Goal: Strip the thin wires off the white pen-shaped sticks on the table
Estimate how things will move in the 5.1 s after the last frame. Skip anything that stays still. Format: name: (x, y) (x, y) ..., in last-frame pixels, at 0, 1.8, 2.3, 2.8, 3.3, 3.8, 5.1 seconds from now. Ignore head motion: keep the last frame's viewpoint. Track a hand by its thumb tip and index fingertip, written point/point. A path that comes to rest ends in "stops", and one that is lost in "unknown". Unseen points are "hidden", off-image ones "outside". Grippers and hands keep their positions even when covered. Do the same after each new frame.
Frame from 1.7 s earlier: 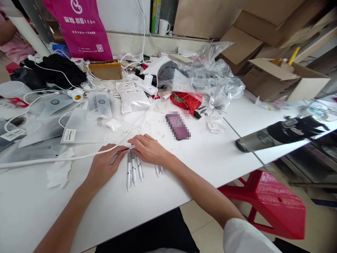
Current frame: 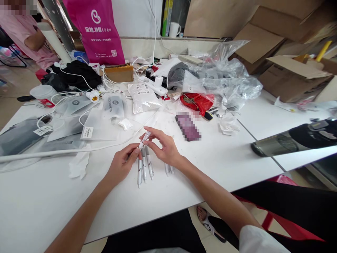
white pen with grey grip: (144, 140) (149, 142) (148, 142) (146, 140) (151, 136) (148, 139) (149, 142)

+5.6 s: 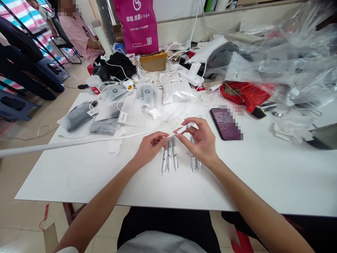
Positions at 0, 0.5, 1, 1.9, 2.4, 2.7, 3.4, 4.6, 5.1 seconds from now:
white pen with grey grip: (179, 131) (179, 132) (178, 133) (175, 136) (174, 136) (173, 137) (172, 133) stops
left hand: (170, 138)/(171, 139) (171, 139)/(170, 140) (170, 139)/(170, 139) (171, 142)/(173, 141) (171, 143)/(171, 138) (167, 140)/(168, 137) (160, 131)/(160, 132) (162, 132)/(160, 131) (162, 133)/(161, 131)
right hand: (177, 135)/(186, 123) (178, 137)/(182, 125) (177, 139)/(179, 127) (173, 140)/(174, 128) (174, 137)/(174, 134) (173, 138)/(179, 139) (177, 135)/(177, 135) stops

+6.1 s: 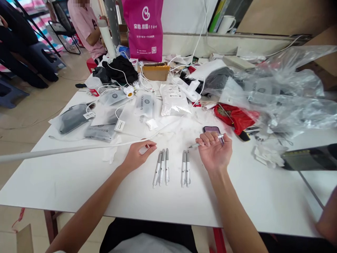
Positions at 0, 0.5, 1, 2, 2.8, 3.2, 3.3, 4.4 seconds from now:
white pen with grey grip: (205, 142) (210, 140) (214, 160) (184, 158) (192, 164) hidden hidden hidden
white pen with grey grip: (157, 168) (157, 168) (157, 168) (154, 156) (162, 146) (168, 148) (164, 144) (163, 148)
pair of white and grey pens: (185, 167) (185, 167) (185, 167) (177, 164) (190, 169) (194, 184) stops
left hand: (156, 147)/(157, 147) (156, 149)/(157, 148) (161, 157)/(160, 152) (155, 155)/(159, 150) (147, 140)/(147, 139) (151, 146)/(150, 143) (151, 144)/(149, 140) (152, 146)/(153, 152)
right hand: (228, 130)/(218, 144) (235, 133)/(223, 143) (222, 162)/(215, 156) (175, 175)/(177, 160) (190, 178)/(184, 167) (174, 160)/(180, 141) (170, 150)/(167, 144) (170, 151)/(165, 149)

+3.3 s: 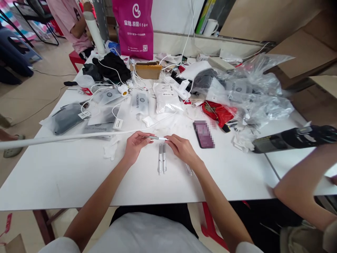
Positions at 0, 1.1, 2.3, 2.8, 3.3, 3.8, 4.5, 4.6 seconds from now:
left hand: (151, 139)/(149, 136) (151, 141)/(152, 146) (156, 145)/(158, 146) (157, 145)/(156, 144) (156, 144)/(157, 144) (154, 143)/(156, 143) stops
right hand: (168, 143)/(164, 138) (167, 145)/(162, 143) (168, 144)/(164, 146) (165, 145)/(160, 143) (165, 145)/(159, 140) (166, 143)/(163, 142) stops

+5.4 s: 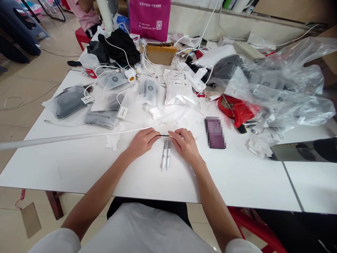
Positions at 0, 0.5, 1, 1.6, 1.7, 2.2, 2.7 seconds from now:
left hand: (160, 137)/(161, 137) (161, 141)/(168, 138) (161, 141)/(166, 138) (161, 140)/(165, 139) (161, 140)/(165, 139) (161, 138)/(161, 132) (160, 134)/(159, 130)
right hand: (172, 139)/(168, 132) (169, 142)/(165, 138) (169, 142)/(163, 138) (168, 142)/(164, 138) (168, 142)/(164, 139) (171, 139)/(167, 136) (173, 138)/(169, 135)

